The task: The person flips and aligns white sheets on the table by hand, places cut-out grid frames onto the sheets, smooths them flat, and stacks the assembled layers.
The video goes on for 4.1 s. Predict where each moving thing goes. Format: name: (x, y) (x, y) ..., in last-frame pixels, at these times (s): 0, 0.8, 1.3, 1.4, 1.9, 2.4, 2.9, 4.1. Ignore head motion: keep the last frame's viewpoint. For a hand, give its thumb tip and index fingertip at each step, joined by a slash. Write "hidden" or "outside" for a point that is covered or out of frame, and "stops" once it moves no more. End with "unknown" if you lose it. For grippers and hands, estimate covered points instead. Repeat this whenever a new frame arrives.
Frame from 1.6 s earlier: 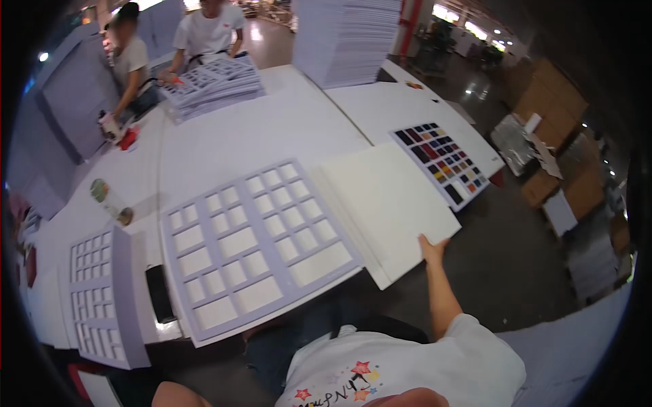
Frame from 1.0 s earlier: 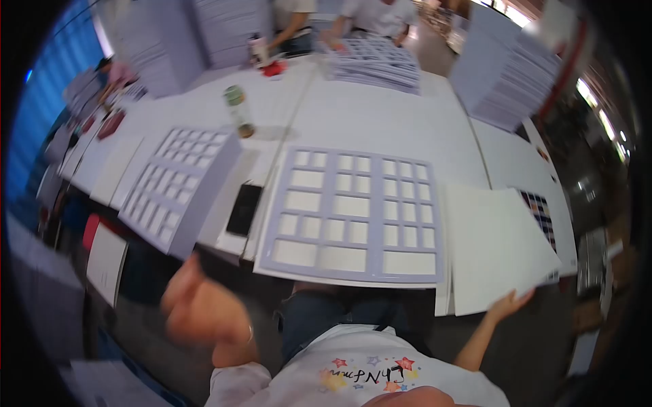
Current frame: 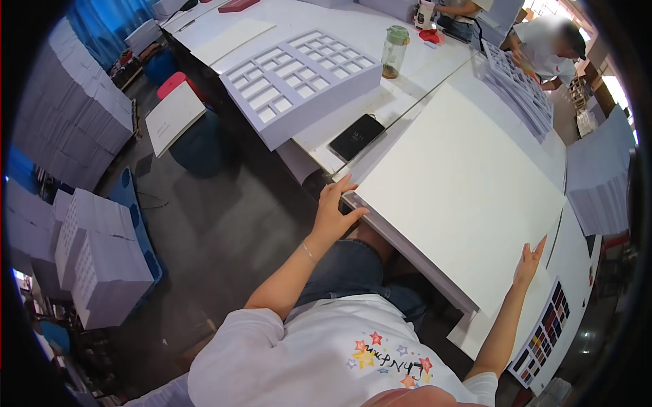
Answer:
large white sheet: (464, 193) (459, 195) (463, 199) (467, 201) (476, 212) (476, 218) (479, 218) (461, 203)
left hand: (366, 212)/(349, 175) (367, 209)/(355, 179) (364, 209)/(361, 195) (365, 209)/(362, 195) (363, 210)/(362, 194) (363, 208)/(361, 193) (363, 208)/(361, 193) (406, 147)/(405, 136)
right hand: (526, 244)/(542, 233) (524, 243)/(539, 230) (523, 244)/(538, 231) (524, 245)/(540, 232) (522, 243)/(538, 229) (519, 245)/(533, 230) stops

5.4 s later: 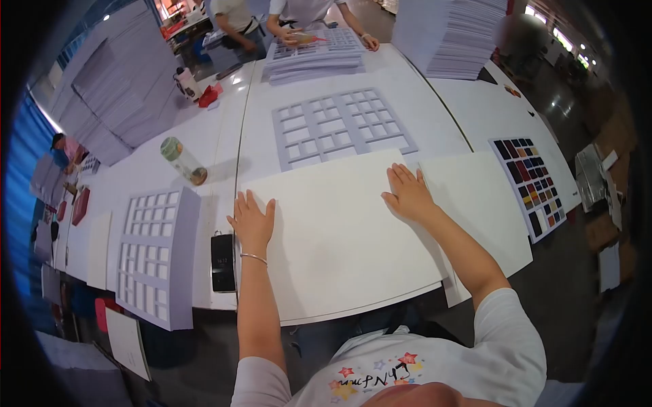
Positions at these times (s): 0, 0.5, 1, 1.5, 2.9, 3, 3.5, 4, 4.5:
large white sheet: (341, 236) (328, 238) (328, 238) hidden hidden hidden hidden hidden hidden
lavender cut-out grid frame: (341, 130) (333, 127) (318, 105) (333, 242) (339, 241) (338, 243) (294, 298) hidden hidden
large white sheet: (481, 214) (481, 214) (481, 214) (481, 214) (494, 207) (490, 197) (365, 179) (342, 203) (333, 221)
left hand: (273, 203)/(246, 193) (273, 203)/(246, 193) (261, 199)/(245, 191) (288, 347)/(234, 314) (273, 321)/(241, 305) (274, 321)/(242, 305) (270, 325)/(233, 312) (267, 322)/(229, 311) (267, 321)/(241, 312)
right hand: (387, 195)/(393, 171) (355, 146)/(359, 129) (377, 109)/(382, 81) (422, 273)/(433, 239) (520, 259)/(530, 252) (515, 256)/(524, 249) (460, 198)/(464, 178) (429, 196)/(428, 175) (428, 197)/(428, 176)

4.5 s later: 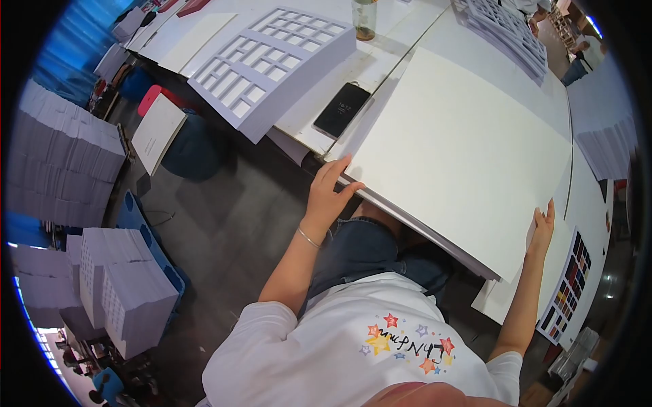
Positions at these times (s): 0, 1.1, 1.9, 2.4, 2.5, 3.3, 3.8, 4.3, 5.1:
large white sheet: (464, 158) (470, 161) (476, 177) (483, 181) (483, 181) (485, 184) (488, 184) (471, 169) (476, 173)
left hand: (361, 185)/(349, 156) (361, 185)/(357, 171) (358, 185)/(356, 168) (360, 183)/(357, 167) (359, 184)/(356, 168) (358, 183)/(357, 167) (359, 184)/(357, 167) (383, 146)/(381, 129) (438, 104)/(420, 77)
right hand: (537, 209)/(545, 196) (538, 211)/(547, 199) (534, 212)/(543, 198) (533, 212)/(542, 197) (531, 212)/(540, 199) (527, 215)/(538, 201) (528, 215)/(538, 202) (524, 213)/(532, 202) (518, 208)/(534, 201)

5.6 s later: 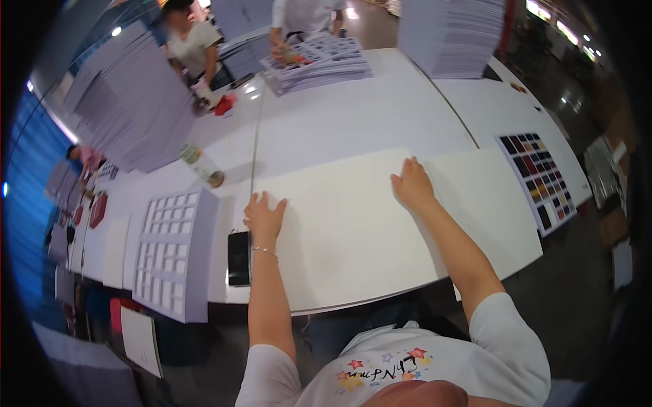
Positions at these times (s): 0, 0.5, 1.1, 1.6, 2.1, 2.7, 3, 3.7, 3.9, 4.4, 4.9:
large white sheet: (346, 232) (329, 234) (329, 234) (331, 235) (330, 253) hidden hidden hidden hidden hidden hidden
stack of grid frames and white sheets: hidden hidden hidden (339, 237) (337, 252) (316, 220) (322, 184) (320, 188) (321, 192) (324, 199) (326, 268)
left hand: (286, 202)/(263, 193) (289, 193)/(266, 182) (289, 191)/(266, 181) (280, 274)/(250, 262) (269, 306)/(268, 290) (218, 272)/(182, 222) (215, 236)/(217, 199) (230, 255)/(236, 224) (224, 263)/(231, 231) (236, 265)/(239, 241) (242, 301)/(268, 290)
right hand: (395, 178)/(410, 160) (374, 175)/(383, 153) (399, 271)/(392, 245) (431, 258)/(438, 224) (454, 254)/(444, 236) (474, 115)/(447, 139) (446, 136)/(424, 131) (432, 168)/(419, 165) (435, 168)/(420, 165) (429, 179)/(418, 174) (424, 201)/(406, 219)

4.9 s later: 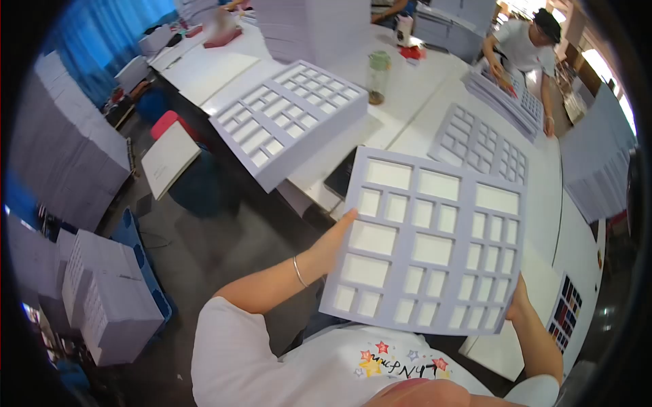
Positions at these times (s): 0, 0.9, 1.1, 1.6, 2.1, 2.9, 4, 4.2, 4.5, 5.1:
stack of grid frames and white sheets: (430, 244) (385, 141) (304, 88) (279, 105) (281, 103) (281, 119) (283, 108) (284, 111) (280, 99) (276, 90)
lavender cut-out grid frame: (481, 148) (481, 148) (481, 148) (481, 148) (481, 148) (481, 148) (481, 148) (481, 148) (481, 148) (462, 172)
left hand: (355, 209)/(373, 219) (242, 168)/(268, 160) (198, 117)/(217, 107) (203, 115)/(219, 111) (209, 114)/(223, 114) (208, 115)/(223, 119) (220, 159)/(232, 151) (230, 171)/(235, 165) (238, 181)/(246, 175) (307, 221)/(302, 209)
right hand: (516, 262)/(493, 263) (519, 165)/(499, 158) (428, 45)/(408, 47) (359, 46)/(351, 54) (360, 47)/(356, 55) (364, 69)/(374, 60) (373, 78)/(365, 77) (374, 86)/(366, 87) (408, 123)/(414, 109) (472, 227)/(474, 217)

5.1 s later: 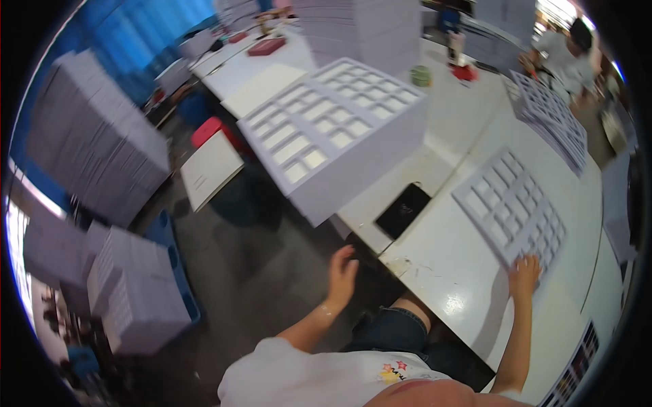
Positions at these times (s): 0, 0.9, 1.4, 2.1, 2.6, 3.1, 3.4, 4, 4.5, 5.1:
lavender cut-out grid frame: (511, 214) (498, 282) (496, 279) (494, 281) (410, 266) hidden hidden hidden hidden hidden
large white sheet: (548, 327) (538, 358) (539, 359) (544, 362) (513, 269) (494, 276) (491, 274) (490, 276) (492, 274) (512, 289)
left hand: (355, 262)/(350, 248) (426, 295)/(449, 268) (427, 303)/(441, 279) (422, 299)/(436, 272) (404, 283)/(391, 248) (407, 280)/(391, 247) (406, 279)/(392, 248) (404, 279)/(401, 257) (403, 278)/(404, 264) (403, 276)/(403, 263)
right hand: (514, 274)/(518, 264) (508, 387)/outside (506, 391)/outside (514, 402)/(514, 397) (533, 333)/(544, 323) (524, 321)/(535, 308) stops

